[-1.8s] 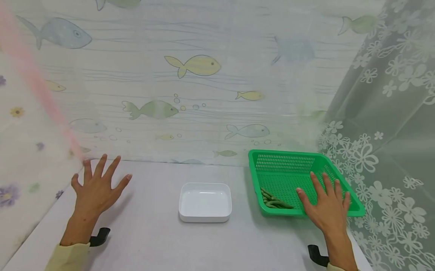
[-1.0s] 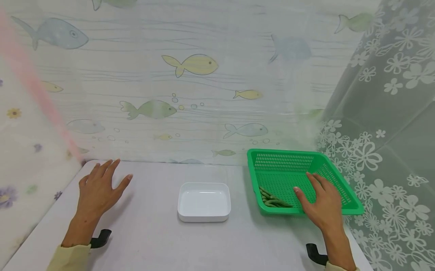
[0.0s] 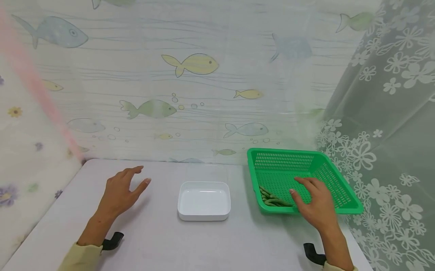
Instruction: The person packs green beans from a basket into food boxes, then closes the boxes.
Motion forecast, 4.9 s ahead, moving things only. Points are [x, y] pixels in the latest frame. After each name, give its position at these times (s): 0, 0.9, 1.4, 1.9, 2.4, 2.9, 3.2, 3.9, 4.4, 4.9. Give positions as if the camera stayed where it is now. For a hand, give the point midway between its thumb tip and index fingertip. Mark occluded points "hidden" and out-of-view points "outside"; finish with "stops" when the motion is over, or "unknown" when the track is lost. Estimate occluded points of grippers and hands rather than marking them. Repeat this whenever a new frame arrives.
green bean: hidden hidden hidden hidden hidden [276, 196] [276, 196] [280, 194] [282, 192] [281, 187]
left hand: [144, 174] [168, 185] [177, 192] [181, 198] stops
right hand: [291, 185] [280, 188] [273, 191] [271, 195] [269, 197] [268, 196] [268, 196] [272, 190] [274, 189] [272, 186]

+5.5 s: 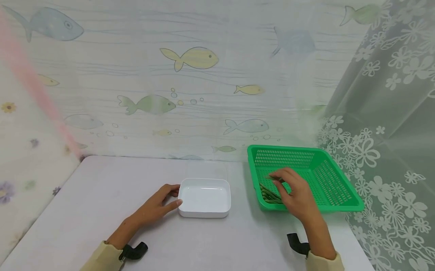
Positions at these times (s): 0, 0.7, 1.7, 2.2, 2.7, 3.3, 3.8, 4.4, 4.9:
green bean: [279, 181] [255, 177] [221, 171] [207, 173] [201, 181] [201, 187] [201, 189] [202, 192] [204, 194]
right hand: [269, 180] [247, 177] [213, 169] [199, 172] [193, 179] [193, 186] [196, 188] [196, 191] [196, 192]

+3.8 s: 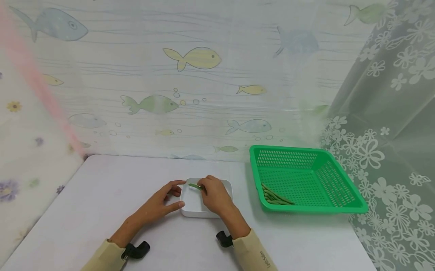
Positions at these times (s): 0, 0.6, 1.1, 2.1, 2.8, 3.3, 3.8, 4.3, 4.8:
green bean: [203, 189] [204, 192] [206, 194] [209, 197] stops
right hand: [198, 188] [198, 191] [198, 192] [229, 181] [262, 174] [270, 181] [269, 189] stops

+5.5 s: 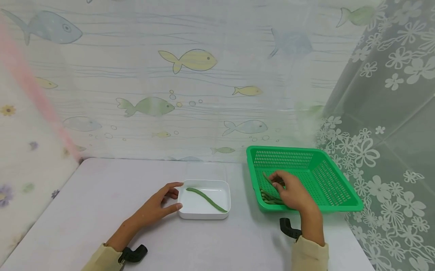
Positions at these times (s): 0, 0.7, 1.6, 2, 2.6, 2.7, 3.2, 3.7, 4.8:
green bean: [274, 186] [270, 176] [247, 176] [231, 179] [214, 184] [213, 184] [205, 184] [201, 191] [202, 198]
right hand: [270, 182] [266, 174] [244, 176] [228, 179] [210, 185] [209, 185] [201, 186] [197, 192] [199, 196]

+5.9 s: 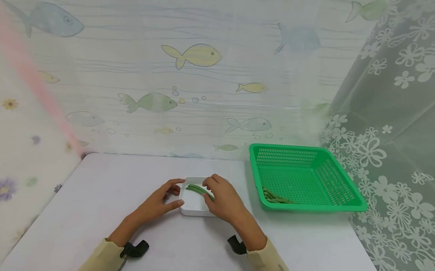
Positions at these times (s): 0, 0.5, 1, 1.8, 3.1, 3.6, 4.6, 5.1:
right hand: [201, 191] [215, 184] [237, 174] [267, 175] [264, 188] [266, 191] [269, 186] [271, 183]

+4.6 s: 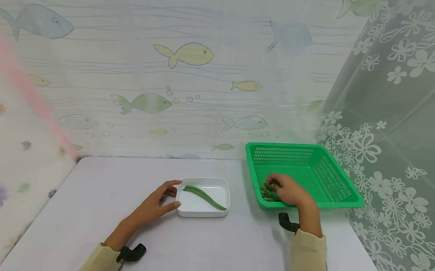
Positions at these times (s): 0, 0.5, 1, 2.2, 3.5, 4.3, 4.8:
green bean: [274, 189] [275, 186] [276, 184] [272, 170] [247, 172] [224, 180] [210, 187]
right hand: [266, 185] [267, 182] [270, 180] [266, 169] [244, 171] [220, 182] [207, 189]

